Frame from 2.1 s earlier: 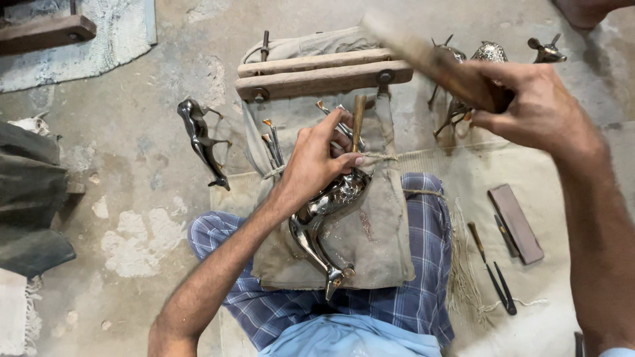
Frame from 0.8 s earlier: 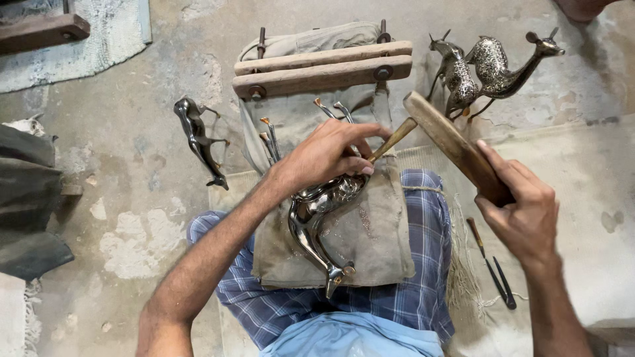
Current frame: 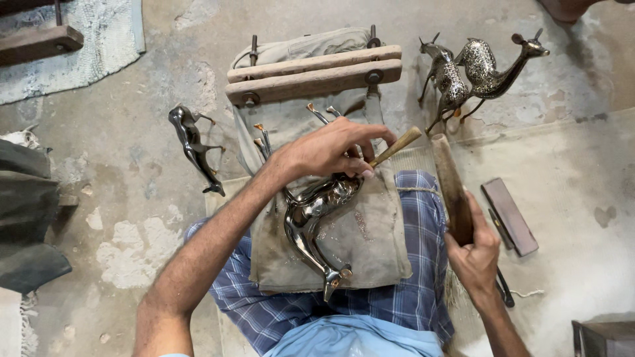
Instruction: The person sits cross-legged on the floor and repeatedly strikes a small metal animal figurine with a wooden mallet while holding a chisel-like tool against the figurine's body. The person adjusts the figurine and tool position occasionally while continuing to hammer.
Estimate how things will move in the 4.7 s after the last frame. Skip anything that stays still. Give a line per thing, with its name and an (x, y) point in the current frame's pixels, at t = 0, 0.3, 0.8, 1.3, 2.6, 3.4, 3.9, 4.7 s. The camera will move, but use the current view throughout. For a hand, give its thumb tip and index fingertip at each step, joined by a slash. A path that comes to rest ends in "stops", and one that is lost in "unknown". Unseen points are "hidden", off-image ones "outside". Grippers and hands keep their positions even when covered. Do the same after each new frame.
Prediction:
wooden mallet stick: (452, 190) (435, 204) (451, 193) (464, 162) (456, 73) (467, 174) (455, 196) (494, 199)
brass-coloured chisel: (394, 148) (399, 157) (402, 170) (393, 147) (370, 127) (399, 154) (399, 148) (407, 175)
left hand: (371, 174)/(392, 141) (373, 175)/(399, 153) (372, 180)/(399, 163) (366, 166)/(388, 142) (365, 161)/(366, 126) (372, 177)/(397, 147) (376, 174)/(401, 147) (374, 186)/(406, 168)
right hand: (448, 230)/(464, 187) (441, 235)/(449, 195) (441, 225)/(457, 198) (449, 205)/(463, 171) (478, 134)/(474, 82) (461, 211)/(482, 171) (444, 237)/(465, 195) (452, 233)/(469, 208)

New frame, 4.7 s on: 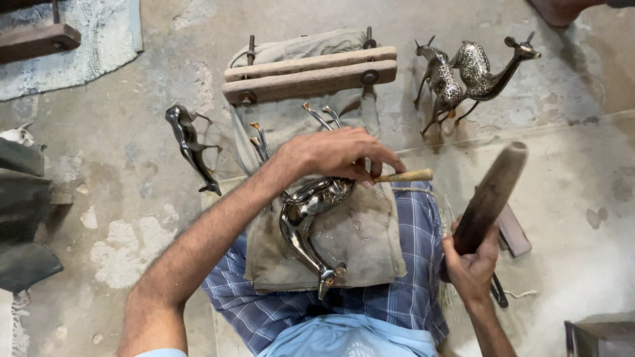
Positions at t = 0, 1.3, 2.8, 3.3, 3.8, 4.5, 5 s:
wooden mallet stick: (489, 201) (448, 111) (470, 120) (483, 164) (450, 200) (431, 244) (462, 266)
brass-coloured chisel: (403, 177) (357, 126) (379, 135) (396, 151) (401, 163) (402, 190) (402, 193)
left hand: (371, 187)/(402, 170) (360, 158)/(351, 124) (367, 162)/(376, 130) (371, 169)/(394, 141) (371, 177)/(399, 154) (369, 192)/(406, 179) (371, 190)/(405, 185)
right hand: (448, 234)/(465, 210) (470, 161)/(473, 113) (484, 175)/(486, 121) (468, 210)/(491, 168) (448, 239)/(475, 201) (414, 273)/(449, 246) (405, 281)/(438, 264)

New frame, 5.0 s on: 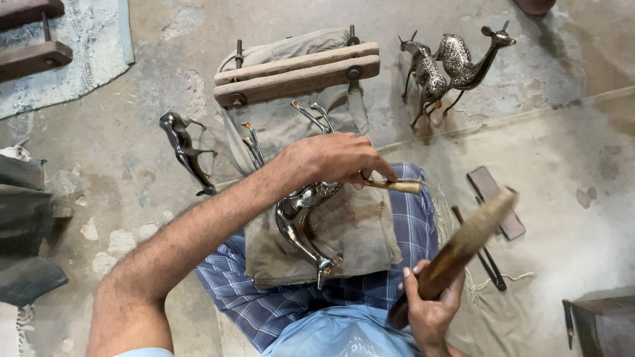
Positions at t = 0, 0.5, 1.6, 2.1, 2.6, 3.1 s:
wooden mallet stick: (456, 254) (419, 256) (423, 263) (419, 256) (470, 256) (454, 161)
brass-coloured chisel: (393, 185) (392, 175) (392, 175) (392, 188) (371, 122) (357, 127)
left hand: (362, 184)/(396, 178) (366, 178)/(397, 168) (365, 181)/(395, 167) (360, 188)/(393, 179) (357, 149)/(371, 121) (348, 155)/(357, 118)
right hand: (402, 272)/(433, 254) (391, 280)/(415, 253) (387, 285)/(409, 270) (394, 282)/(422, 260) (409, 276)/(443, 254) (441, 200)/(460, 162)

